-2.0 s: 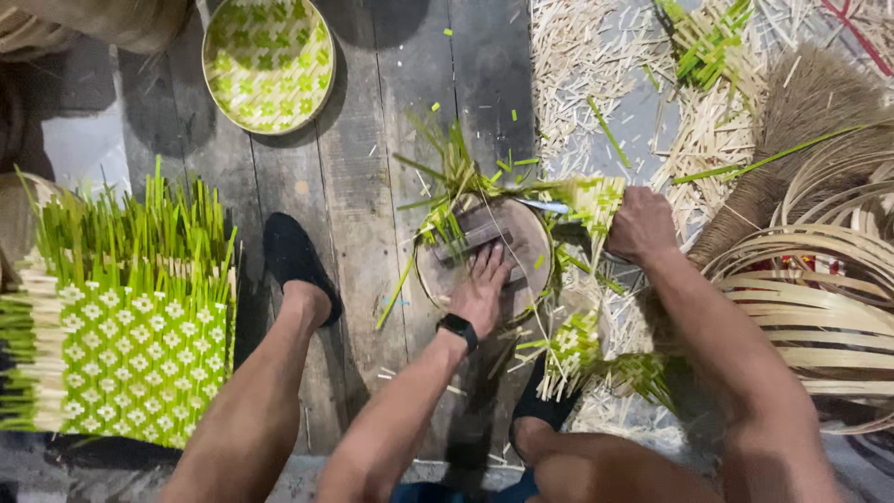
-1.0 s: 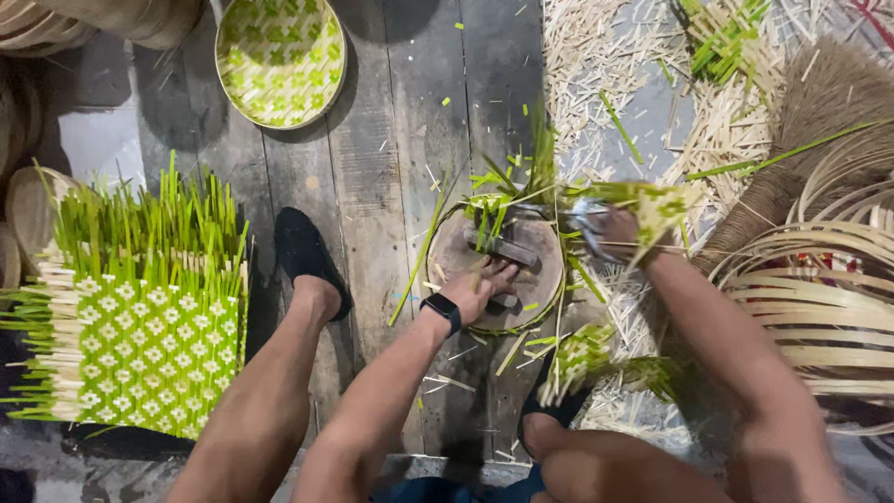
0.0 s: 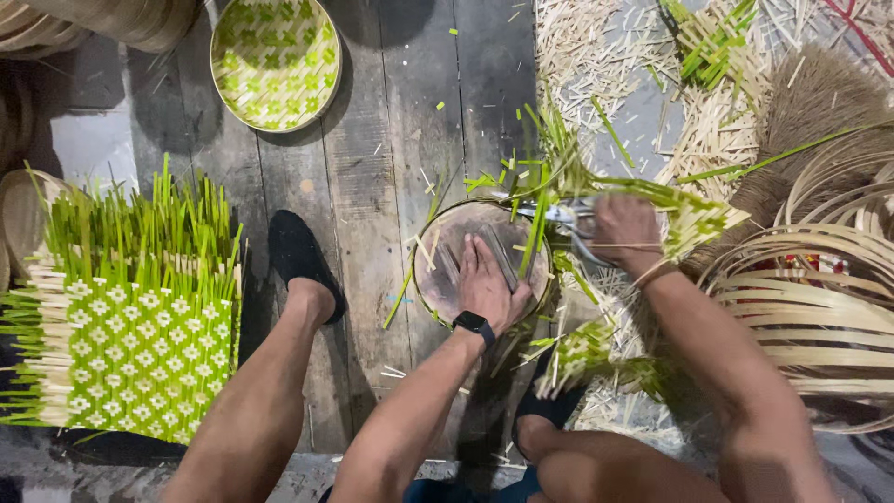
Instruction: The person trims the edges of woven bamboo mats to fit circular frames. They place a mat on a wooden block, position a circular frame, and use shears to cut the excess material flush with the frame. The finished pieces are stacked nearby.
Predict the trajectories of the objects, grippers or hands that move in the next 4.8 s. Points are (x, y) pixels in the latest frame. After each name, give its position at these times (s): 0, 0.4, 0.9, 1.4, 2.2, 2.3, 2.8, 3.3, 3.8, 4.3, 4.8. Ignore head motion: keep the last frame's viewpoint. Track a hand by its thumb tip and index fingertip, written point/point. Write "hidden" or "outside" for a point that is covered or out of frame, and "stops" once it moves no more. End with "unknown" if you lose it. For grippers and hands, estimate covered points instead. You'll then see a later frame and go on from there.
metal shears: (570, 218) (573, 216) (565, 215) (629, 175) (712, 315) (655, 299) (767, 107) (626, 187) (617, 198) stops
round wooden block: (482, 264) (482, 267) (479, 266) (480, 265) (481, 267) (480, 269) (488, 271) (499, 273) (494, 277) (489, 272) (493, 263)
round green woven tray: (482, 264) (482, 267) (479, 266) (479, 265) (481, 267) (480, 268) (488, 271) (498, 274) (494, 277) (488, 272) (493, 263)
thin bamboo hoop: hidden hidden hidden hidden hidden hidden (814, 160) (688, 220) (639, 219) stops
bunch of green mat trimmings: (664, 210) (675, 205) (675, 198) (687, 169) (635, 200) (629, 194) (879, 10) (869, 20) stops
left hand: (522, 284)/(475, 237) (515, 300)/(486, 244) (502, 307)/(488, 242) (501, 306)/(487, 241) (507, 301)/(493, 241) (508, 301)/(493, 241) (502, 262)/(497, 242) (511, 209)/(502, 204) (509, 212)/(495, 207) (440, 242)/(431, 237) (436, 287)/(430, 291)
right hand: (585, 223)/(605, 214) (596, 227)/(615, 212) (591, 223)/(603, 213) (631, 192)/(626, 188) (643, 255)/(666, 256) (654, 236)/(681, 238) (763, 85)/(826, 72) (584, 236)/(598, 224) (543, 262)/(555, 259) (549, 282)/(555, 280) (553, 286)/(558, 282)

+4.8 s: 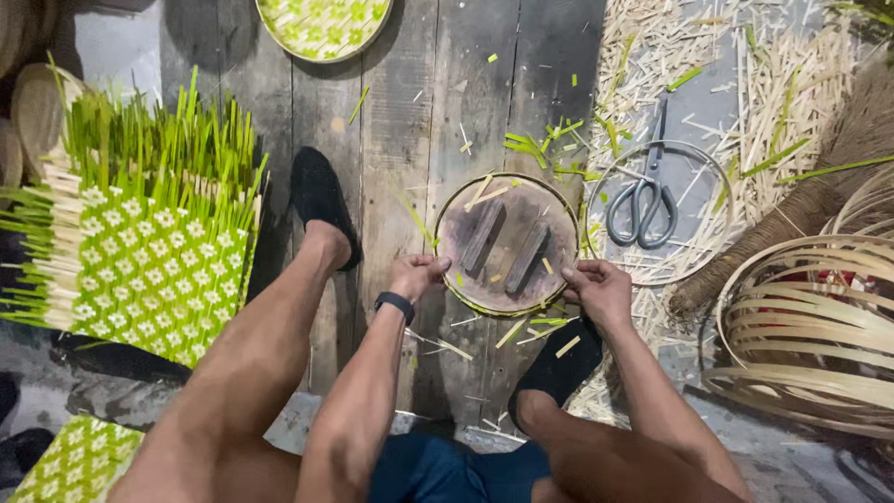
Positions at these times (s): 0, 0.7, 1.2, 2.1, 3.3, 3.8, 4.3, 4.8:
round wooden block: (506, 243) (504, 241) (502, 242) (576, 240) (510, 226) stops
round green woven tray: (506, 243) (504, 243) (502, 243) (566, 223) (490, 230) (506, 240) (518, 249) (451, 128)
left hand: (442, 261)/(436, 264) (473, 299)/(474, 304) (444, 255)/(445, 262) (549, 258)/(528, 227) (401, 233)/(414, 238) (418, 216)/(416, 214) (443, 256)/(427, 226) (408, 211)/(425, 195)
right hand: (566, 272)/(571, 270) (561, 280)/(570, 286) (531, 306)/(548, 316) (573, 246)/(554, 233) (578, 271)/(584, 251) (577, 265)/(588, 227) (600, 243)/(597, 213) (621, 270)/(624, 252)

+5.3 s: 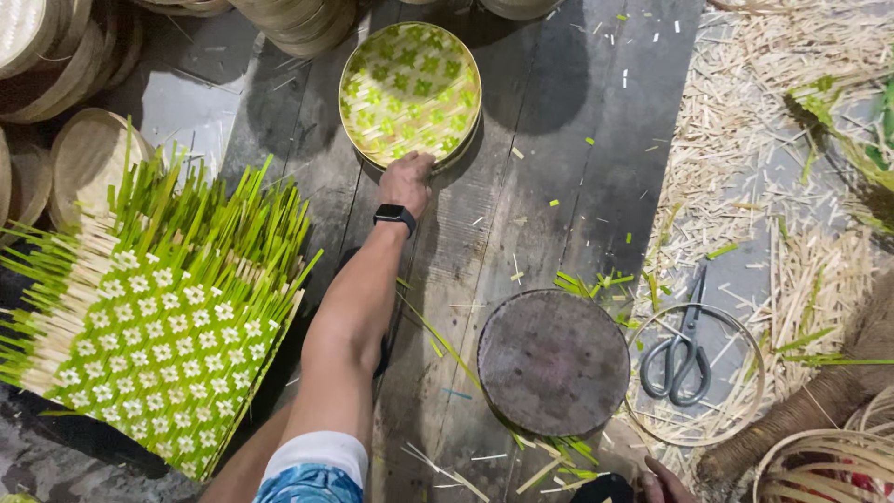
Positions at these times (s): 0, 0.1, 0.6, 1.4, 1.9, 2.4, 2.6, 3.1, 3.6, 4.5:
round green woven tray: (411, 95) (412, 101) (415, 97) (412, 125) stops
square green woven mat: (161, 342) (161, 342) (161, 342) (154, 341) (347, 292) (570, 361) (561, 351) (548, 344) (550, 352) (590, 454)
left hand: (422, 185)/(431, 160) (426, 190)/(433, 163) (413, 188)/(415, 153) (241, 380)/(234, 376) (325, 436)/(339, 408) (494, 360)/(491, 342) (474, 331)/(467, 324) (474, 340)/(464, 332) (474, 348)/(458, 331) outside
right hand: (640, 454)/(646, 432) (640, 449)/(644, 430) (643, 457)/(645, 441) (595, 483)/(592, 472) (648, 446)/(610, 427) (640, 398)/(637, 384) (640, 389)/(637, 375) (670, 431)/(679, 423) outside outside

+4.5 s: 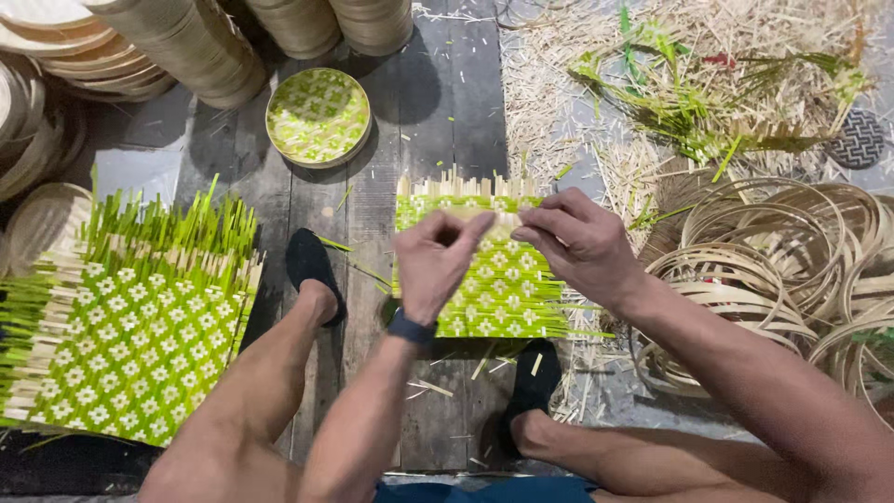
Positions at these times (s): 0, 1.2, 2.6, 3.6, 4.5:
thin bamboo hoop: (506, 219) (495, 177) (476, 210) (466, 251) (464, 250)
left hand: (483, 211)/(468, 233) (382, 180)/(405, 195) (379, 198)/(398, 206) (405, 243)/(400, 247) (407, 252)/(398, 251)
right hand: (517, 238)/(521, 215) (609, 170)/(575, 188) (582, 204)/(557, 216) (528, 246)/(532, 240) (521, 249)/(525, 243)

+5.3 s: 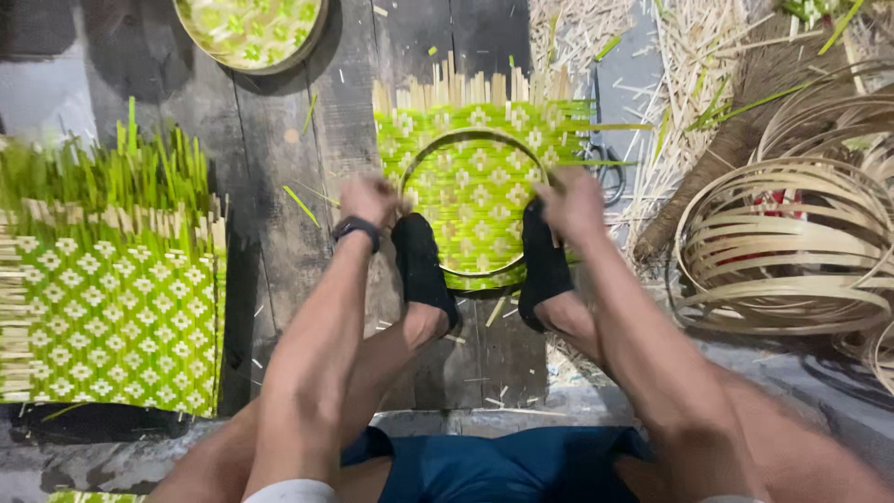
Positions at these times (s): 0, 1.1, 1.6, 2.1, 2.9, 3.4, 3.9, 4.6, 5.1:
square green woven mat: (475, 189) (481, 182) (483, 194) (476, 205) (482, 204) (474, 210) (474, 201) (477, 241) (491, 203)
thin bamboo hoop: (474, 203) (480, 192) (483, 198) (476, 207) (482, 207) (474, 211) (474, 202) (477, 241) (476, 218)
left hand: (410, 195)/(398, 188) (477, 117)/(477, 114) (477, 123)/(467, 135) (470, 132)/(461, 144) (420, 134)/(415, 132) (412, 163)/(416, 175) (401, 154)/(402, 173) (394, 214)/(398, 212) (383, 192)/(402, 188)
right hand: (528, 197)/(540, 179) (496, 158)/(498, 130) (516, 128)/(528, 120) (521, 137)/(523, 149) (446, 126)/(454, 138) (441, 132)/(446, 138) (535, 145)/(535, 136) (547, 239)/(551, 239) (591, 195)/(560, 203)

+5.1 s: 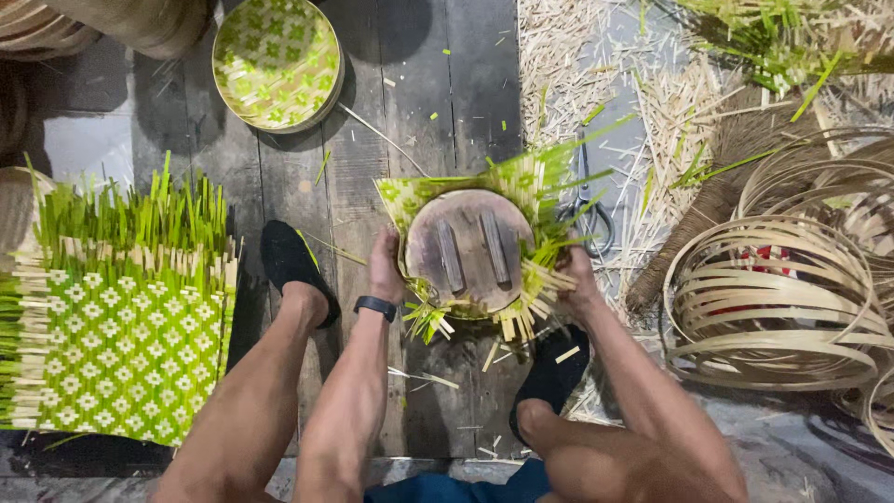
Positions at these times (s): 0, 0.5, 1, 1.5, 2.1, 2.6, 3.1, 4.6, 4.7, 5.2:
metal shears: (588, 207) (583, 208) (592, 227) (564, 259) (555, 248) (561, 242) (554, 231) (554, 223) (539, 216) (551, 232)
round wooden block: (468, 251) (466, 249) (478, 230) (476, 232) (483, 237) (484, 239) (485, 242) (486, 251) stops
square green woven mat: (482, 238) (482, 237) (499, 238) (488, 252) (490, 260) (483, 256) (483, 258) (459, 260) stops
thin bamboo hoop: (468, 251) (466, 249) (478, 230) (476, 232) (483, 237) (484, 239) (485, 242) (486, 251) stops
left hand: (383, 226)/(402, 223) (505, 248)/(434, 231) (517, 262)/(469, 191) (521, 261)/(474, 202) (515, 266)/(499, 209) (510, 279)/(504, 217) (521, 263)/(489, 211) (528, 258)/(473, 214) (522, 257)/(485, 213) (509, 273)/(498, 228)
right hand: (574, 232)/(547, 239) (569, 251)/(592, 234) (587, 263)/(598, 251) (561, 270)/(579, 259) (564, 250)/(587, 251) (566, 257)/(570, 263) (578, 240)/(594, 233) (578, 219)/(596, 209) (570, 220)/(586, 208) (566, 214)/(578, 201)

